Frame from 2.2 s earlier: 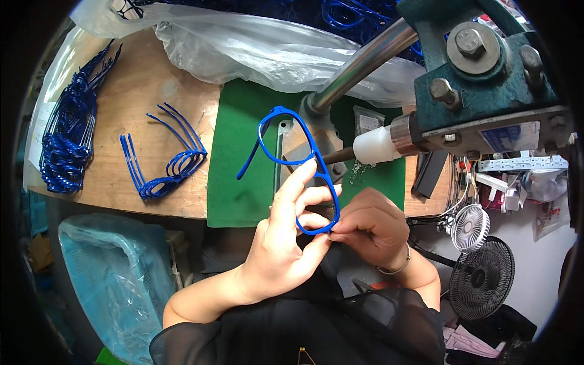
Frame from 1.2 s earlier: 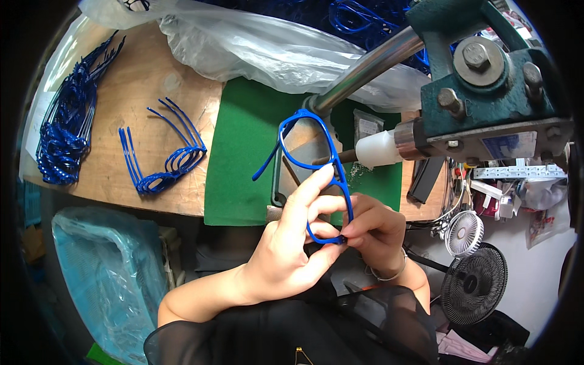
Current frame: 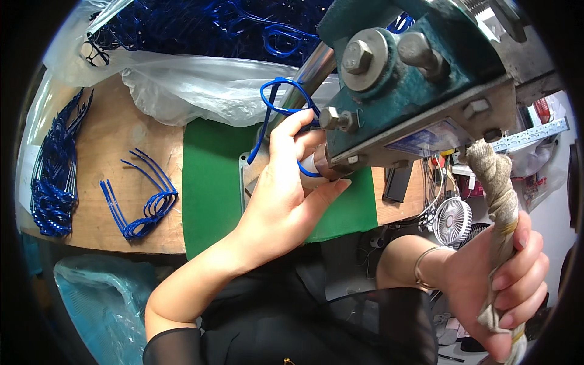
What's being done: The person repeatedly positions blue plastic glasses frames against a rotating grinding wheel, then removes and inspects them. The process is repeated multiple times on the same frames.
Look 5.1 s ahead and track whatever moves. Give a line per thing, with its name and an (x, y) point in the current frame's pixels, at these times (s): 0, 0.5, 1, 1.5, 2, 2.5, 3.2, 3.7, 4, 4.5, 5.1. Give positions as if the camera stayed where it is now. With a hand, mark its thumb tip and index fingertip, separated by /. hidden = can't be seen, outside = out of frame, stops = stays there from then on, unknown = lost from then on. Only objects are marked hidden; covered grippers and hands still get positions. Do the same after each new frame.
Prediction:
blue plastic glasses frame: (299, 128) (266, 167) (241, 192) (269, 249) (289, 269) (287, 275) (293, 285) (295, 280) (295, 281) (296, 219) (323, 208)
cloth-wrapped press lever: (504, 228) (540, 118) (540, 118) (540, 118) (540, 118) (540, 118) (540, 118) (540, 118) (540, 118) (540, 118) (543, 178)
left hand: (340, 183)/(319, 135) (303, 234)/(261, 154) (276, 240)/(227, 179) (276, 237)/(268, 208) (298, 276)/(300, 241) (299, 288)/(298, 251) (304, 294)/(307, 259) (306, 294)/(307, 260) (305, 297)/(307, 259) (315, 210)/(298, 170) (341, 191)/(314, 156)
right hand: (503, 357)/(545, 293) (364, 204)/(373, 180) (323, 205)/(326, 203) (322, 206)/(324, 204) (317, 229)/(321, 223) (298, 255)/(301, 248) (302, 255)/(305, 249) (303, 259)/(307, 251) (305, 260)/(308, 251) (335, 207)/(335, 201) unknown

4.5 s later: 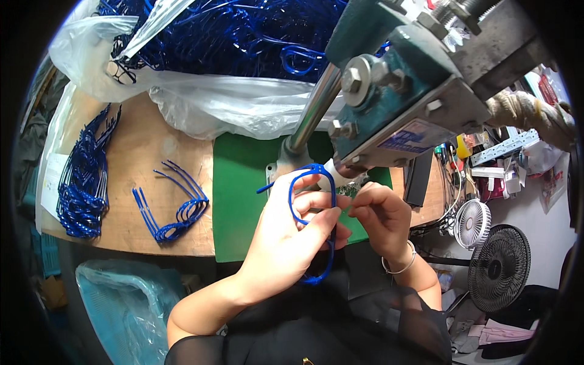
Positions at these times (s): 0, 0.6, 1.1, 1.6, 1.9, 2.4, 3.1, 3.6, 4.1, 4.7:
blue plastic glasses frame: (317, 219) (341, 210) (340, 208) (294, 226) (235, 213) (178, 212) hidden hidden hidden hidden
cloth-wrapped press lever: (546, 119) (541, 166) (531, 182) (532, 126) stops
left hand: (332, 210)/(318, 176) (356, 193)/(332, 163) (349, 191)/(328, 159) (302, 208)/(288, 178) (248, 219)/(237, 197) (200, 212)/(184, 196) (194, 39)/(188, 39) outside unknown

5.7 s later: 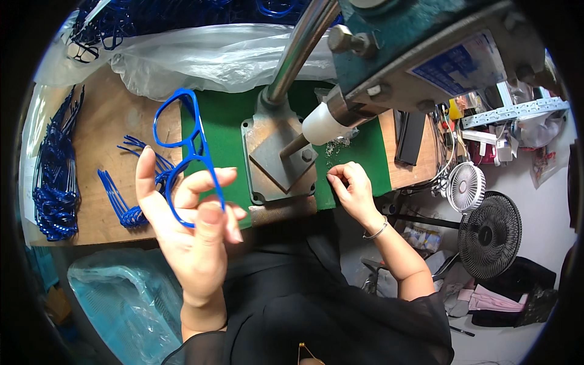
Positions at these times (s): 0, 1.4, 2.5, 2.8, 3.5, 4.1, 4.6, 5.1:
blue plastic glasses frame: (190, 151) (276, 170) (290, 85) (304, 77) (298, 74) (240, 164) (286, 232) (298, 234)
left hand: (213, 203)/(157, 151) (303, 237)/(269, 166) (340, 156)/(286, 78) (355, 140)/(312, 80) (338, 150)/(301, 79) (275, 229)/(227, 157) (279, 208)/(286, 227) (312, 249)/(311, 211)
right hand: (330, 178)/(333, 176) (306, 238)/(309, 224) unknown

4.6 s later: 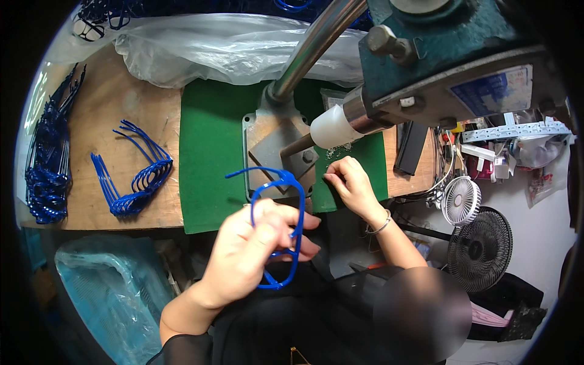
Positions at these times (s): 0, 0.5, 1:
blue plastic glasses frame: (283, 235) (294, 237) (299, 242)
left hand: (278, 210)/(282, 230) (307, 253)/(308, 214) (308, 263)/(310, 221)
right hand: (329, 174)/(332, 171) (304, 218)/(309, 209) (310, 228)/(313, 216)

